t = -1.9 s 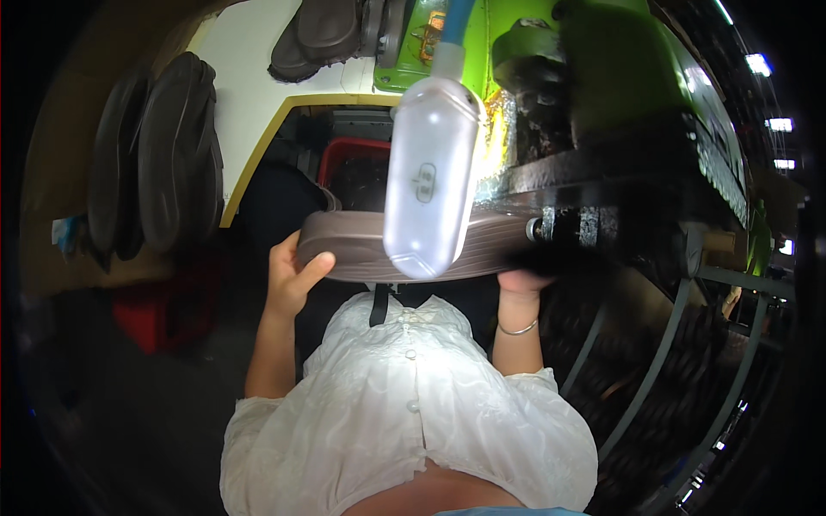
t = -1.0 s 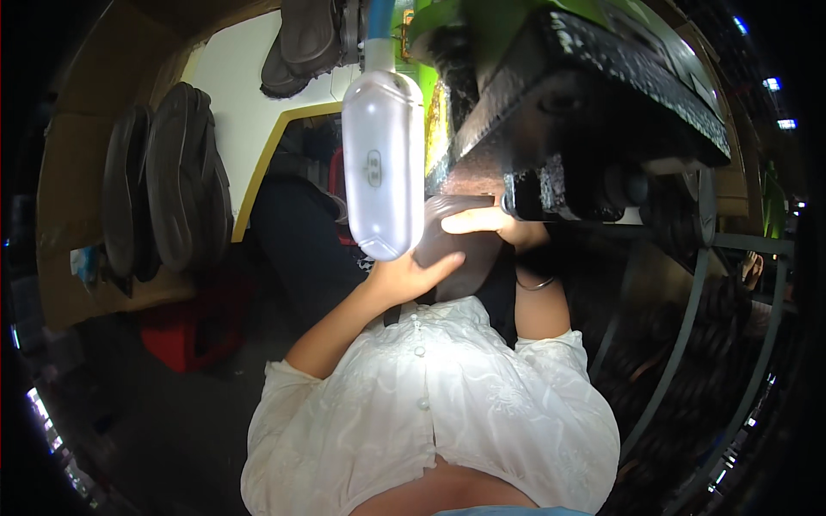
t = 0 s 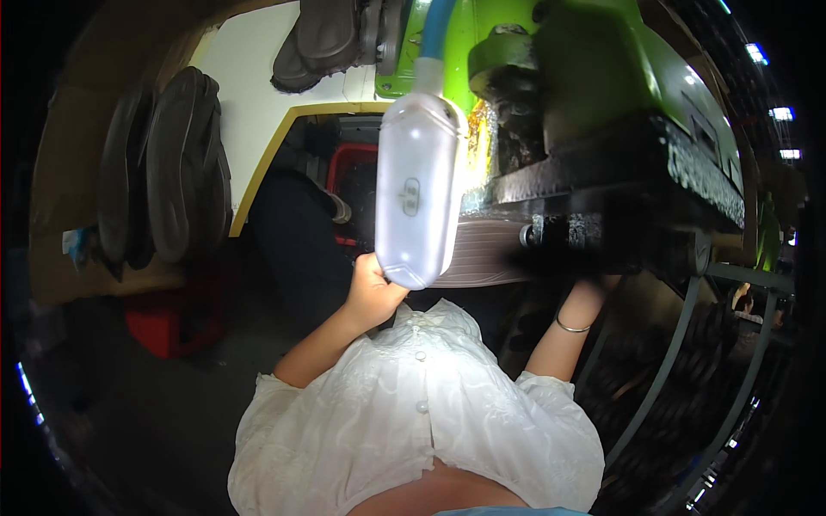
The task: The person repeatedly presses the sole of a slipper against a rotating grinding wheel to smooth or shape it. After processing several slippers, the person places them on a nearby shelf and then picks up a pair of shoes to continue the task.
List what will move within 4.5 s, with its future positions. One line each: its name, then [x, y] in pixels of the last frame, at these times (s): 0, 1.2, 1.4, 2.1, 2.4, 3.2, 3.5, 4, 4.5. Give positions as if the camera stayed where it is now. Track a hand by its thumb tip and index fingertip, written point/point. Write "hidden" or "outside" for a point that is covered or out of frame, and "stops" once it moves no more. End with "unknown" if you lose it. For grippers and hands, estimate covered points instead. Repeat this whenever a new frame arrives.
brown slipper sole: [497, 252] [392, 244] [412, 243] [427, 253] [450, 262] [468, 246] [425, 277] [475, 253] [393, 244]
left hand: [419, 270]/[421, 263] [291, 264]/[293, 249] [347, 274]/[344, 258] [398, 254]/[394, 218] [427, 265]/[411, 250] [452, 259]/[443, 237] [432, 254]/[412, 233] [466, 260]/[448, 234] [403, 237]/[382, 227]
right hand: [612, 241]/[627, 207] [465, 249]/[479, 189] [468, 249]/[487, 186] [462, 255]/[476, 213] [457, 250]/[456, 223] [484, 251]/[491, 208] [455, 250]/[455, 205] [489, 249]/[499, 212] [418, 246]/[437, 188]

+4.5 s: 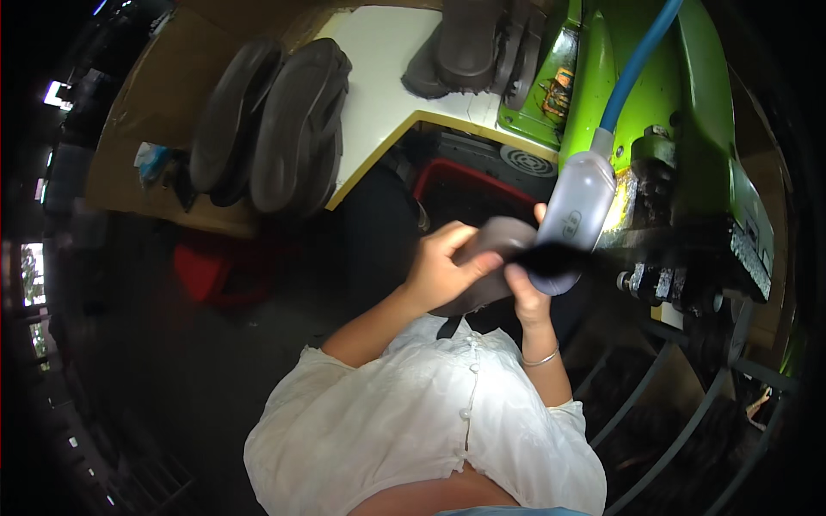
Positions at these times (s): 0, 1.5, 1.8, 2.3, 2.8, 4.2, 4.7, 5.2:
brown slipper sole: [488, 262] [290, 94] stops
brown slipper sole: [467, 39] [471, 45] [468, 229] [547, 289] [540, 296] [501, 279] [528, 288] [541, 285]
left hand: [498, 259]/[481, 244] [454, 85]/[428, 61] [463, 251]/[426, 246] [556, 307]/[557, 268] [543, 281]/[545, 263] [382, 279]/[392, 253] [498, 310]/[498, 281] [539, 270]/[534, 250]
right hand: [507, 270]/[533, 224] [508, 289]/[513, 272] [489, 300]/[512, 256] [488, 311]/[486, 290] [482, 328]/[487, 311] [578, 293]/[577, 258] [541, 277]/[544, 244] [581, 290]/[589, 246]

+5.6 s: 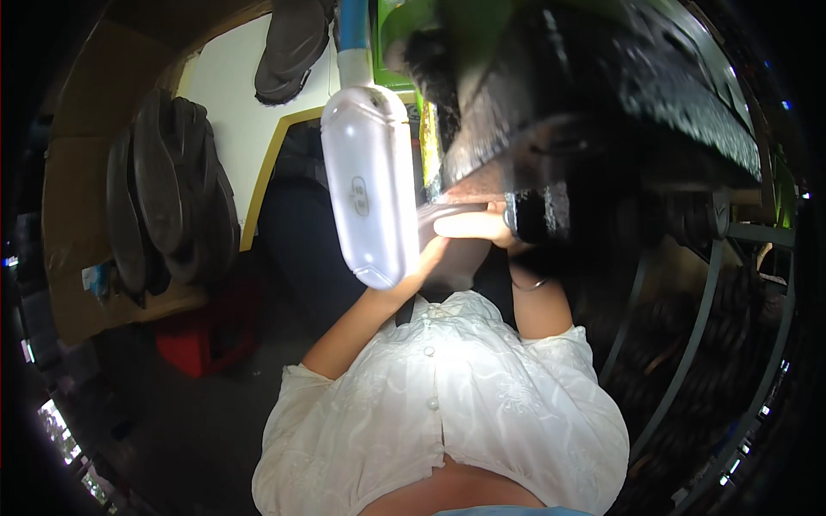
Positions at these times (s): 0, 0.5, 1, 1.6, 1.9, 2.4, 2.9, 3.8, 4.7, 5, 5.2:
brown slipper sole: [454, 250] [487, 251] [506, 232] [412, 240] [387, 242] [438, 222] [250, 103] [233, 122] stops
brown slipper sole: [293, 41] [293, 41] [293, 41] [293, 41] [293, 41] [293, 41] [293, 41] [363, 176] [478, 248] [509, 247] [509, 239]
left hand: [448, 230]/[442, 202] [456, 234]/[452, 203] [408, 241]/[398, 213] [307, 261]/[302, 240] [281, 262]/[279, 243] [437, 257]/[436, 248] [306, 161]/[247, 138] [440, 285]/[431, 260] [467, 236]/[463, 216] [462, 255]/[458, 235] [452, 255]/[449, 233]
right hand: [457, 215]/[442, 189] [543, 283]/[534, 263] [633, 207]/[616, 174] [561, 216]/[537, 163] [478, 239]/[474, 187] [415, 226]/[433, 191] [429, 274]/[434, 233] [425, 234]/[416, 220] [456, 301]/[453, 276] [589, 273]/[584, 242] [631, 240]/[621, 204]

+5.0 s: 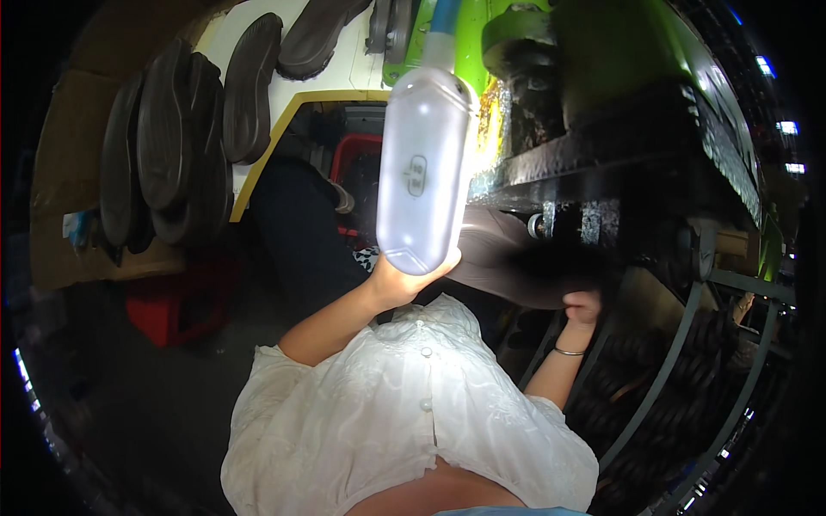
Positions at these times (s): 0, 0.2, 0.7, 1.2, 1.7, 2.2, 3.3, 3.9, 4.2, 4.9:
brown slipper sole: [506, 258] [507, 251] [461, 241] [423, 242] [476, 258] [487, 264] [439, 237] [427, 241] [464, 246] [475, 244]
left hand: [456, 259]/[455, 239] [447, 257]/[448, 236] [365, 252]/[370, 224] [309, 273]/[311, 240] [468, 250]/[461, 215] [443, 239]/[447, 223] [337, 251]/[333, 227] [341, 262]/[347, 243] [447, 267]/[439, 239] [466, 259]/[465, 214]
right hand: [571, 297]/[570, 267] [616, 271]/[612, 236] [581, 262]/[576, 220] [513, 246]/[500, 191] [468, 226]/[478, 159] [531, 301]/[523, 279] [584, 227]/[575, 169] [483, 240]/[484, 185] [475, 240]/[495, 175] [495, 249]/[503, 200]

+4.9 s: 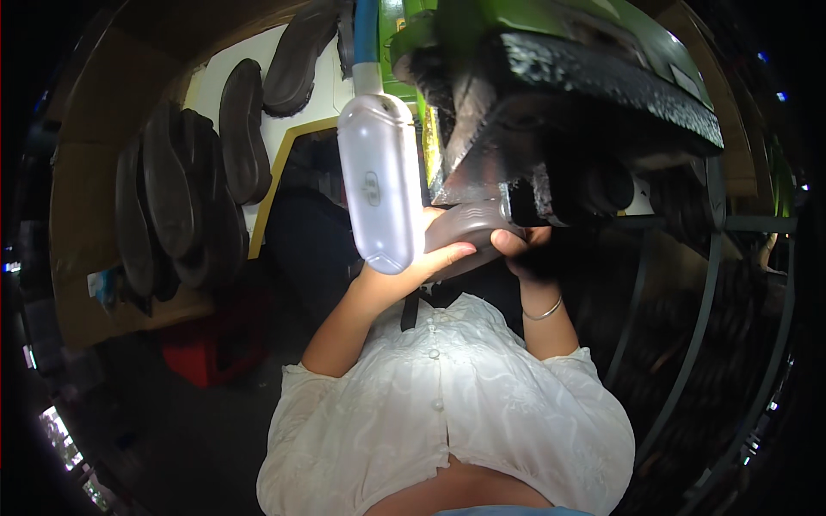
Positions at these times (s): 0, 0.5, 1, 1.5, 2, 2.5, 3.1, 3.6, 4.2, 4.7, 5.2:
brown slipper sole: [465, 237] [465, 241] [459, 243] [458, 240] [493, 266] [540, 223] [415, 221] [241, 103] [235, 139] stops
brown slipper sole: [297, 58] [297, 58] [297, 58] [297, 58] [297, 58] [297, 58] [297, 58] [297, 58] [300, 47] [366, 237] [483, 250]
left hand: [472, 255]/[463, 212] [475, 253]/[466, 220] [453, 252]/[438, 219] [469, 248]/[454, 222] [456, 242]/[452, 214] [448, 242]/[450, 218] [347, 229]/[311, 205] [273, 150]/[227, 130] [321, 85]/[296, 83] [358, 276]/[315, 232] [496, 266]/[479, 221]
right hand: [496, 239]/[495, 191] [486, 231]/[495, 178] [456, 241]/[454, 207] [454, 269]/[448, 217] [521, 316]/[526, 303] [628, 232]/[625, 206] [493, 234]/[491, 208] [401, 266]/[390, 228] [438, 249]/[434, 234] [452, 270]/[453, 224] [442, 297]/[434, 277]

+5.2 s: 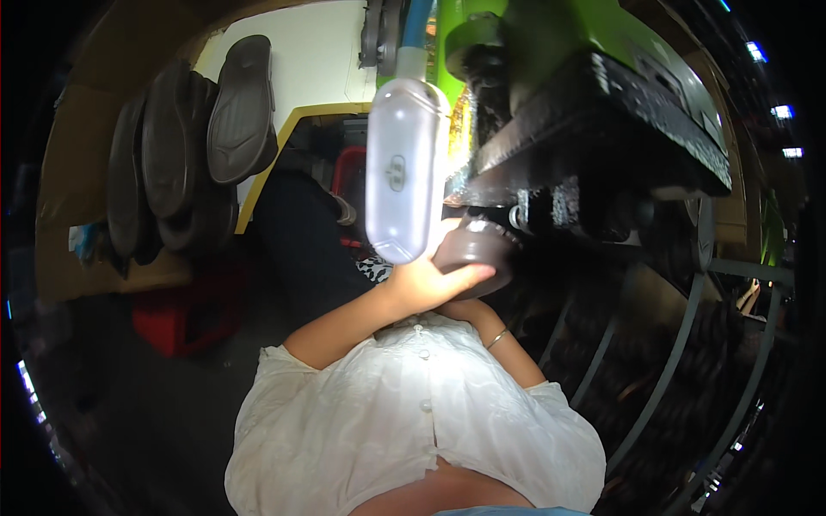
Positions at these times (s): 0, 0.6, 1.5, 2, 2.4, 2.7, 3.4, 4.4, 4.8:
brown slipper sole: [472, 258] [463, 261] [459, 239] [405, 253] [427, 249] [459, 260] [514, 255] [411, 243] [398, 243]
left hand: [484, 274]/[473, 228] [453, 243]/[453, 225] [378, 254]/[380, 228] [300, 277]/[304, 249] [363, 291]/[361, 265] [453, 251]/[445, 226] [430, 238]/[432, 222] [285, 252]/[287, 236] [308, 263]/[308, 248]
right hand: [421, 300]/[416, 278] [455, 312]/[453, 286] [587, 253]/[581, 215] [507, 241]/[488, 207] [470, 232]/[473, 195] [446, 236]/[435, 195] [624, 234]/[618, 210] [528, 238]/[514, 185] [472, 244]/[470, 181]

